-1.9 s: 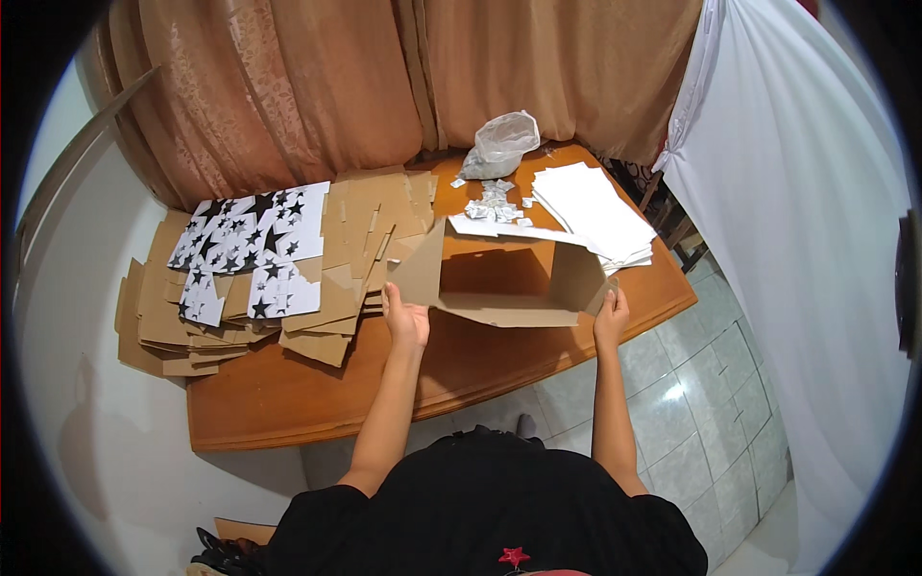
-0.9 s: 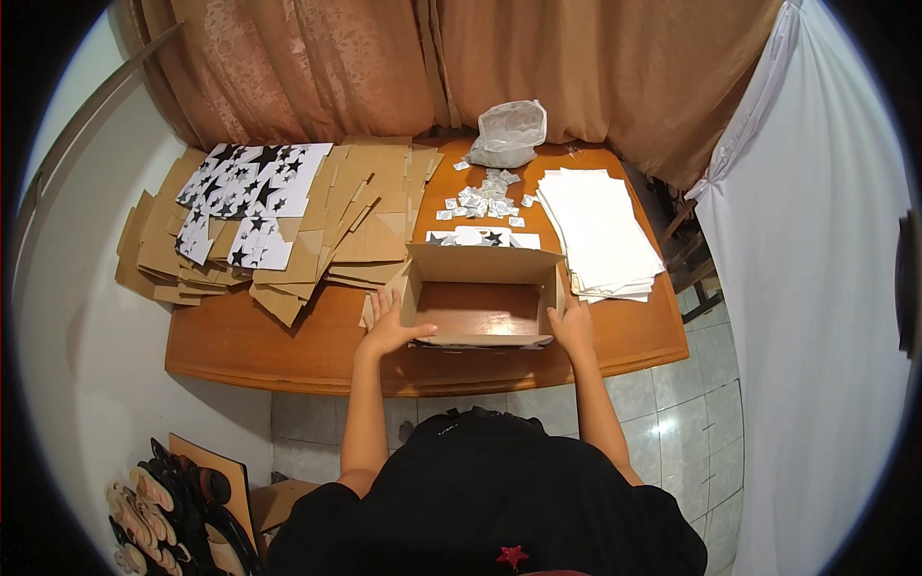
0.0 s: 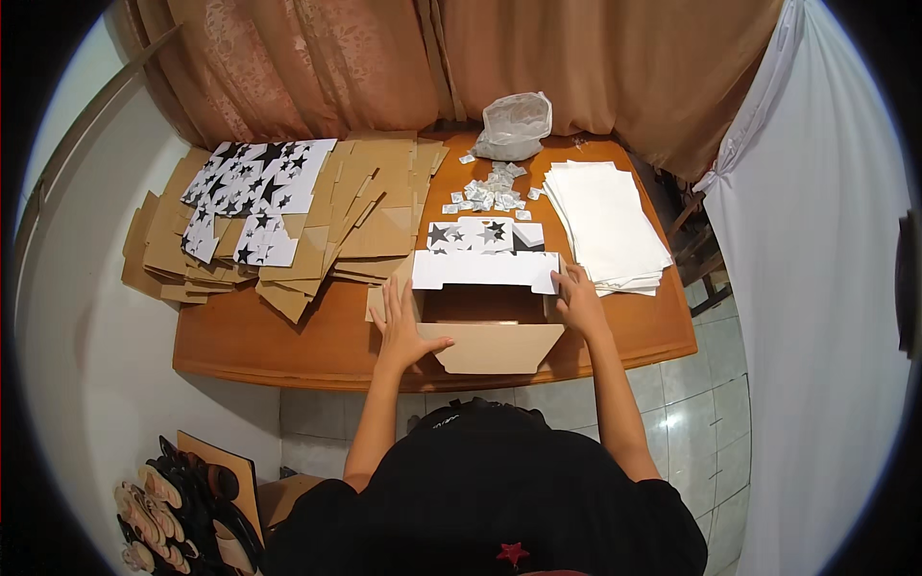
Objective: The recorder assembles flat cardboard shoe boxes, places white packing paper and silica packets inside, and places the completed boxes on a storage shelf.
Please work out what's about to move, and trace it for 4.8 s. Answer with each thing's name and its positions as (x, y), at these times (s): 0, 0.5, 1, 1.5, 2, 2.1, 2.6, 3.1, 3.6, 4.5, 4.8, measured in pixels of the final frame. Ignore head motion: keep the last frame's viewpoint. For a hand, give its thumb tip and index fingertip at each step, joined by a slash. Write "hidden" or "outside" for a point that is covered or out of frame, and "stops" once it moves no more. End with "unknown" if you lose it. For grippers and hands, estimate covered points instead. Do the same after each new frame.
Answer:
star-patterned cardboard shoe box: (486, 295) (492, 295) (485, 293) (483, 294) (481, 290) (482, 290) (485, 290) (490, 290) (488, 290) (487, 290) (482, 271)
right hand: (559, 299)/(556, 272) (602, 291)/(603, 290) (537, 276)/(550, 255) (523, 291)/(538, 256) (512, 288)/(536, 245) (513, 288)/(535, 246) (511, 288)/(536, 248) (544, 256)/(545, 245) (526, 285)/(540, 254) (520, 282)/(553, 253) (532, 269)/(568, 248)

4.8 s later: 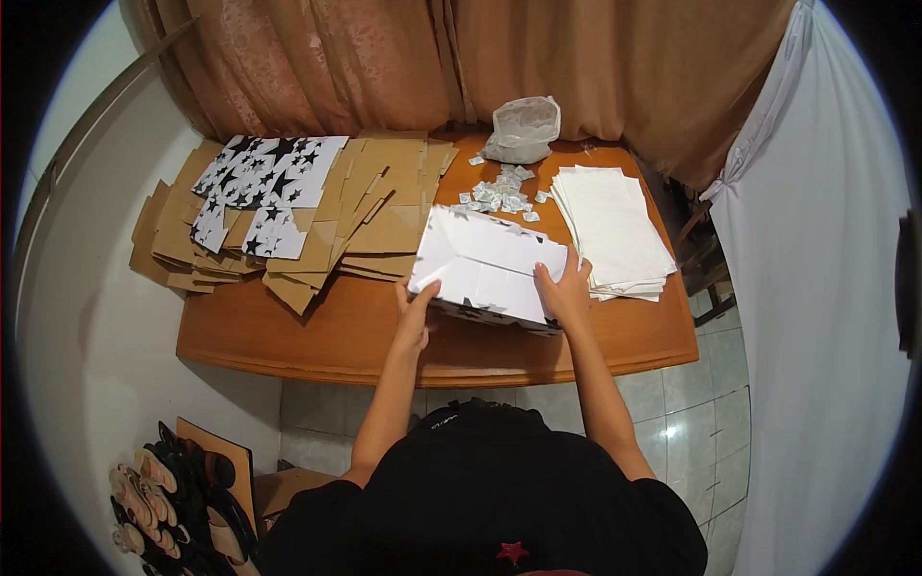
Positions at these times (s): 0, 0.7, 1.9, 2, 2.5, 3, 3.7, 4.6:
star-patterned cardboard shoe box: (488, 269) (485, 264) (492, 257) (493, 256) (491, 253) (491, 255) (497, 258) (448, 234)
left hand: (439, 282)/(417, 271) (526, 334)/(546, 316) (535, 306)/(547, 301) (529, 301)/(537, 295) (435, 279)/(434, 271) (434, 273)/(433, 271) (430, 277)/(425, 254) (590, 272)/(589, 273)
right hand: (538, 269)/(574, 251) (548, 267)/(553, 269) (551, 275)/(562, 272) (554, 274)/(565, 272) (556, 301)/(557, 297) (556, 301)/(561, 299) (552, 300)/(566, 283) (598, 284)/(599, 283)

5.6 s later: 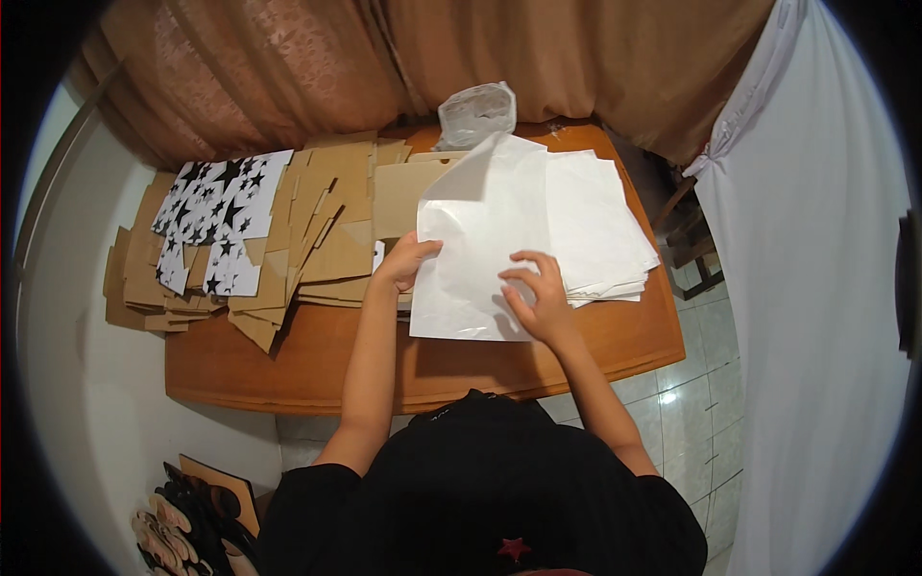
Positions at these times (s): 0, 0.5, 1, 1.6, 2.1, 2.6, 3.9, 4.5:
star-patterned cardboard shoe box: (402, 259) (402, 259) (402, 259) (402, 259) (451, 265) (458, 297) (450, 300) (451, 314)
white packing paper sheet: (483, 245) (456, 264) (455, 252) (455, 249) (454, 243) (460, 275) (444, 276) (446, 294)
left hand: (443, 246)/(450, 235) (412, 274)/(393, 248) (476, 300)/(469, 273) (472, 299)/(465, 294) (403, 247)/(396, 228) (405, 285)/(388, 255) (454, 262)/(447, 231) (455, 272)/(449, 257)
right hand: (506, 289)/(507, 278) (465, 245)/(464, 218) (462, 236)/(458, 213) (461, 239)/(452, 213) (501, 233)/(503, 207) (509, 258)/(509, 241) (489, 224)/(498, 200) (480, 211)/(479, 195)

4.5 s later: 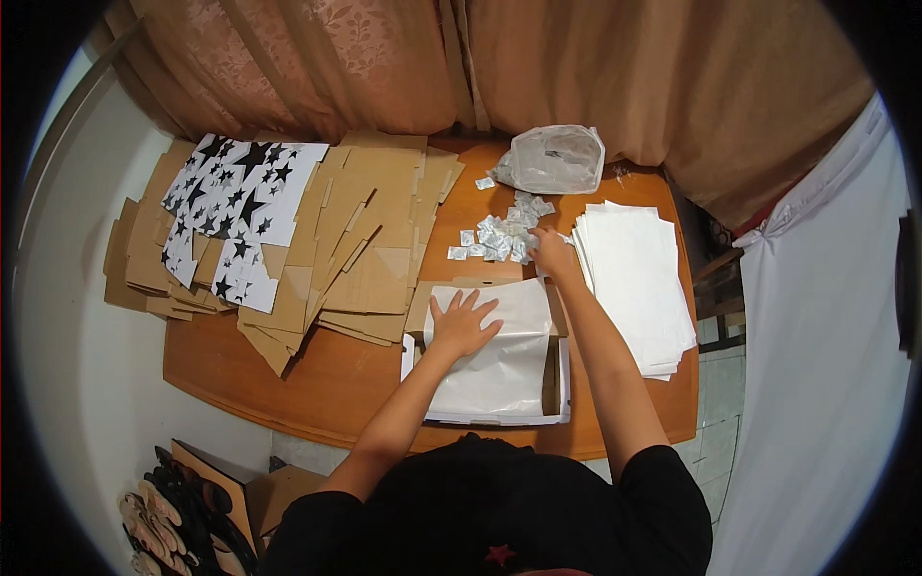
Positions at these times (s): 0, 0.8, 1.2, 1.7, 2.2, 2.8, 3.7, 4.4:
star-patterned cardboard shoe box: (486, 367) (491, 362) (491, 358) (488, 359) (488, 359) (488, 359) (488, 359) (501, 338)
white packing paper sheet: (487, 350) (492, 338) (491, 336) (489, 356) (489, 369) (492, 371) (488, 374) (505, 351)
small silica gel packet: (533, 236) (540, 294) (487, 376) (487, 376) hidden hidden hidden hidden
left hand: (499, 325)/(493, 303) (450, 302)/(428, 274) (448, 299)/(426, 267) (432, 322)/(428, 303) (469, 367)/(476, 354) (457, 360)/(464, 338) (477, 377)/(480, 351) (443, 372)/(419, 338)
right hand: (532, 253)/(534, 234) (542, 298)/(545, 287) (546, 326)/(569, 300) (563, 336)/(563, 335) (559, 351)/(557, 354) (568, 351)/(557, 339) (503, 379)/(510, 350) (580, 299)/(588, 282)

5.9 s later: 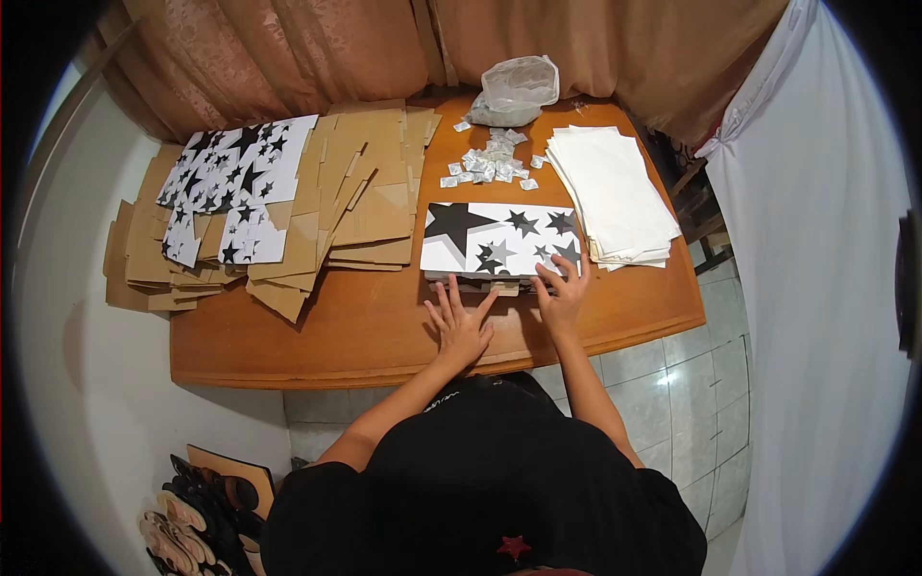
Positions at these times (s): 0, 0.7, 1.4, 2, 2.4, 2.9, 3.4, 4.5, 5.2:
star-patterned cardboard shoe box: (501, 248) (503, 244) (504, 238) (504, 240) (504, 241) (504, 240) (504, 241) (483, 276) (175, 488)
left hand: (490, 323)/(495, 292) (475, 276)/(474, 263) (465, 267)/(452, 248) (469, 280)/(467, 263) (490, 283)/(491, 270) (496, 285)/(495, 271) (495, 283)/(494, 272) (487, 334)/(469, 326) (303, 558)/(222, 538)
right hand: (537, 279)/(541, 269) (539, 279)/(540, 271) (540, 276)/(544, 269) (539, 283)/(540, 276) (512, 285)/(513, 282) (508, 285)/(507, 280) (510, 275)/(518, 259) (532, 313)/(516, 281) (282, 480)/(232, 430)

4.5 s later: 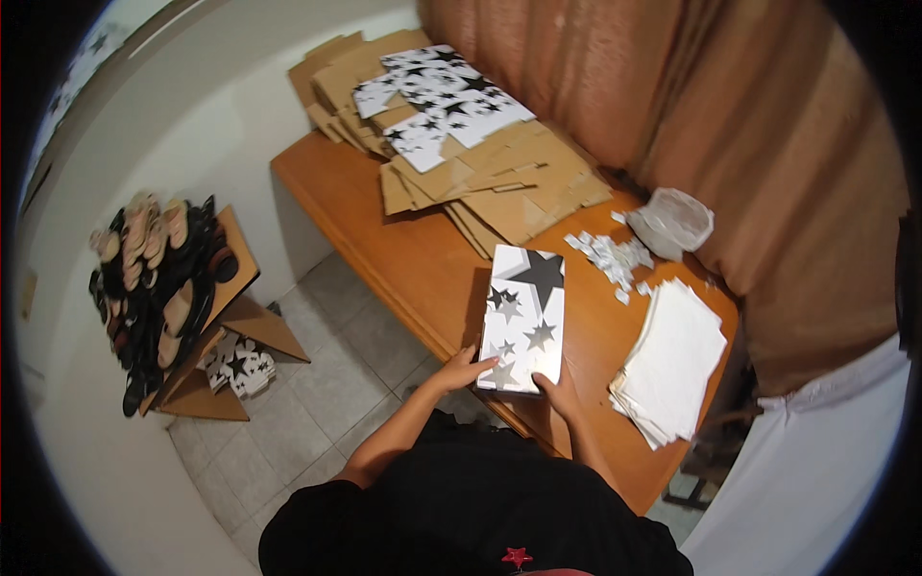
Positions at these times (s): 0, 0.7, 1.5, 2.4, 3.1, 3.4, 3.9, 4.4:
star-patterned cardboard shoe box: (524, 318) (204, 189) hidden hidden hidden hidden hidden hidden
left hand: (486, 358)/(480, 345) (210, 317)/(184, 251) unknown
right hand: (529, 376)/(543, 346) (263, 274)/(277, 210) unknown

